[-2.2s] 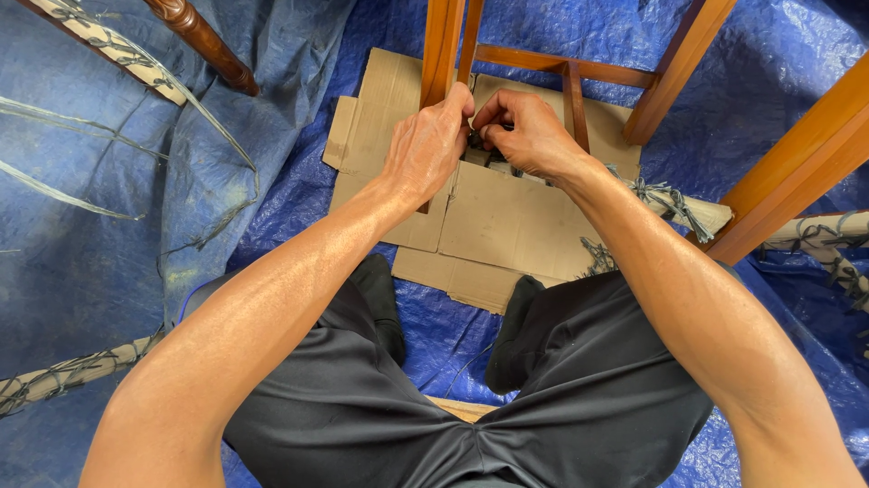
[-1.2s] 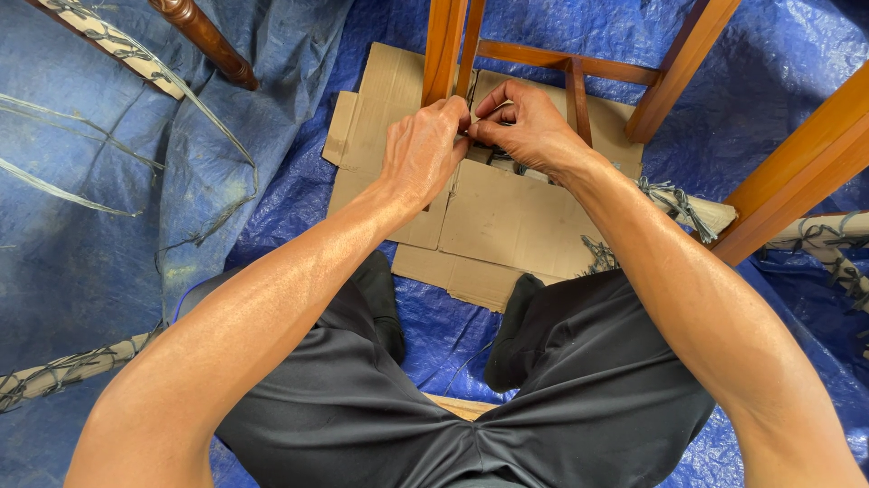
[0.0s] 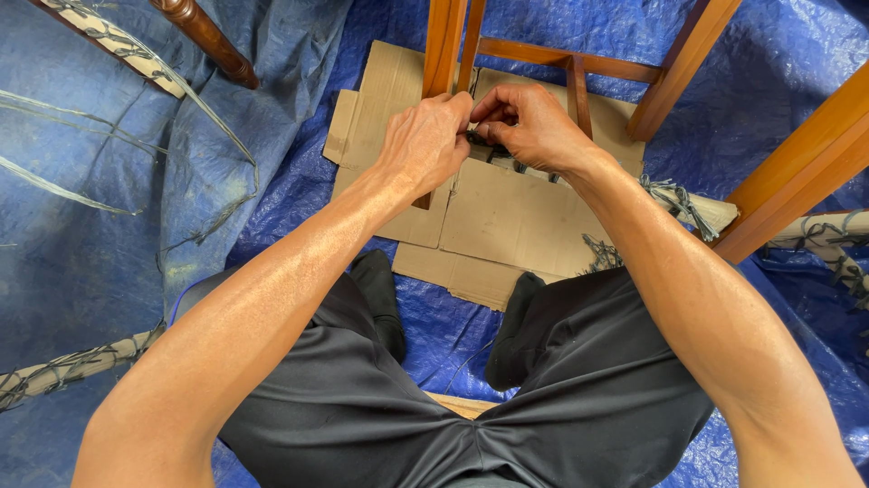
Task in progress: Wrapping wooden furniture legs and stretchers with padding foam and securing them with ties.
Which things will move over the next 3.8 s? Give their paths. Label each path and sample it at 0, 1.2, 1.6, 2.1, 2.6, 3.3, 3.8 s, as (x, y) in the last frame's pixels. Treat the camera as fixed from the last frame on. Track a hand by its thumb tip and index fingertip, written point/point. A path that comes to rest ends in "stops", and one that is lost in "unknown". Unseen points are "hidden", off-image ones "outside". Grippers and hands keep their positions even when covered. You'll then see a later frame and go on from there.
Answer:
grey plastic tie: (471, 130) (468, 126) (468, 130) (472, 132) (486, 153) stops
left hand: (455, 138)/(456, 130) (452, 130)/(448, 129) (439, 137)/(439, 138) (425, 151)/(434, 153) (413, 127)/(411, 129) (338, 105)/(333, 97) (351, 112)/(345, 104)
right hand: (479, 129)/(476, 121) (479, 129)/(474, 118) (487, 121)/(487, 114) (508, 109)/(501, 109) (520, 85)/(524, 74) (613, 402)/(615, 386) (619, 426)/(618, 412)

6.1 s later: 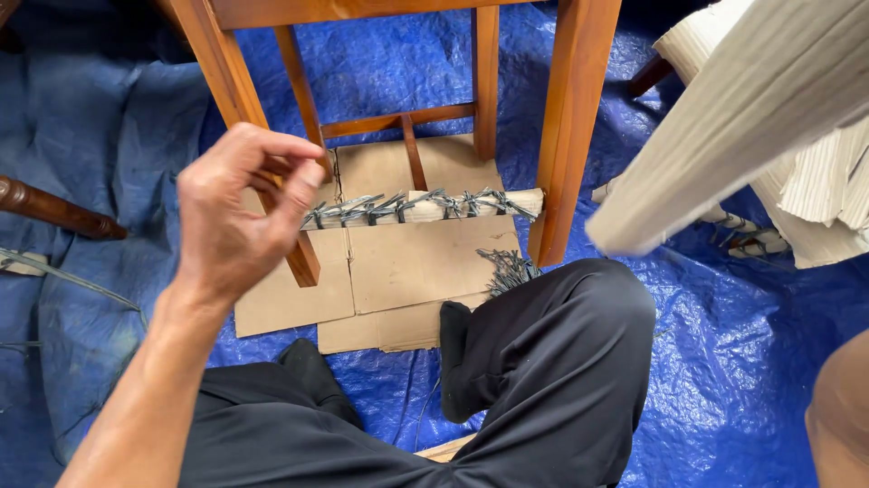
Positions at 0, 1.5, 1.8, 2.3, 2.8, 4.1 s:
left hand: (311, 159)/(304, 157) (223, 149)/(195, 129) (222, 137)/(187, 114) (231, 130)/(214, 112) (251, 144)/(227, 107) (263, 147)/(240, 124)

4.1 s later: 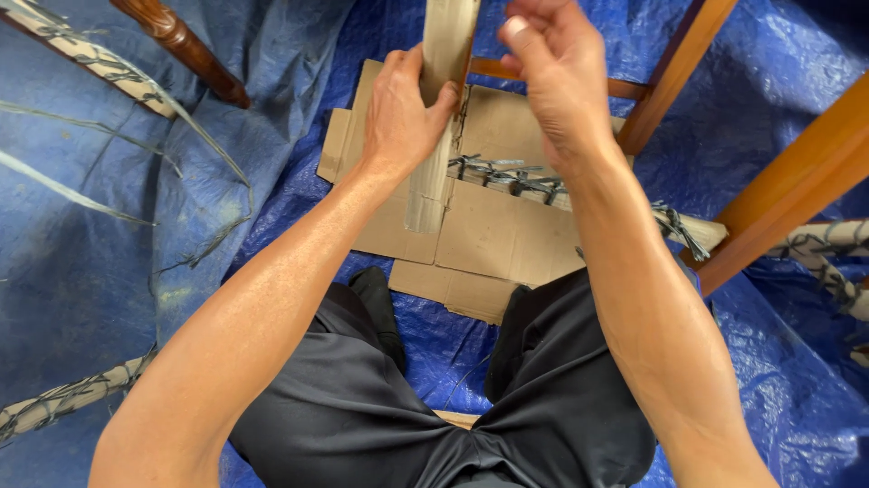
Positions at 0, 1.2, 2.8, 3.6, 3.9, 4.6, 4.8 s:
long beige padding strip: (443, 75) (438, 103) hidden (433, 97) (427, 103) (444, 63) (443, 53)
bundle of grey plastic ties: hidden (686, 404) (519, 232) stops
left hand: (452, 84)/(436, 49) (448, 90)/(439, 68) unknown
right hand: (513, 24)/outside (622, 363)/(635, 357) (672, 355)/(662, 348) (508, 227)/(509, 227) (500, 208)/(500, 206) (560, 66)/(576, 55) (564, 58)/(564, 46)

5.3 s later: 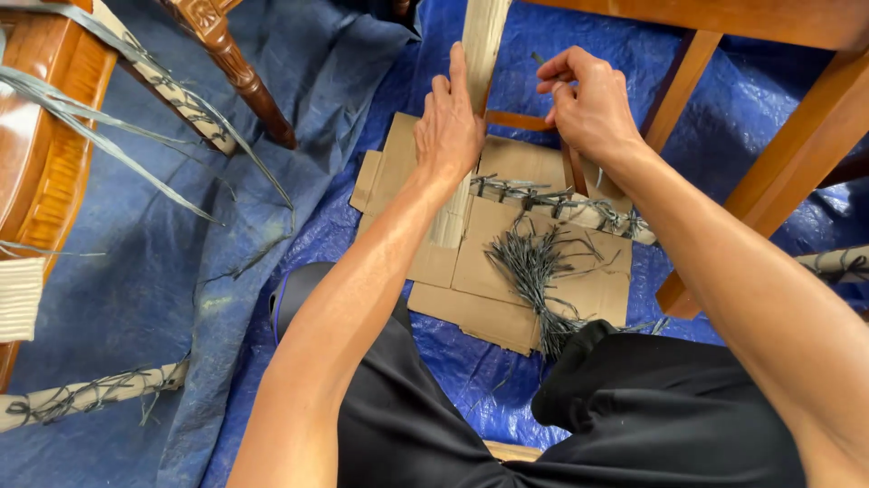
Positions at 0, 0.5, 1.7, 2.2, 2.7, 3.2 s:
long beige padding strip: (475, 88) (481, 83) (474, 104) (473, 110) (483, 102) (482, 103)
grey plastic tie: (554, 76) (530, 39) (549, 144) (456, 3) (500, 39) (509, 35)
left hand: (470, 121)/(449, 45) (480, 126)/(460, 63) (471, 16)/(476, 27) outside/(461, 10) (484, 37)/(481, 34) (483, 40)/(484, 35)
right hand: (558, 85)/(546, 78) (531, 53)/(527, 47) (491, 32)/(487, 34) (481, 41)/(496, 56) (512, 33)/(518, 51) (502, 29)/(513, 18)

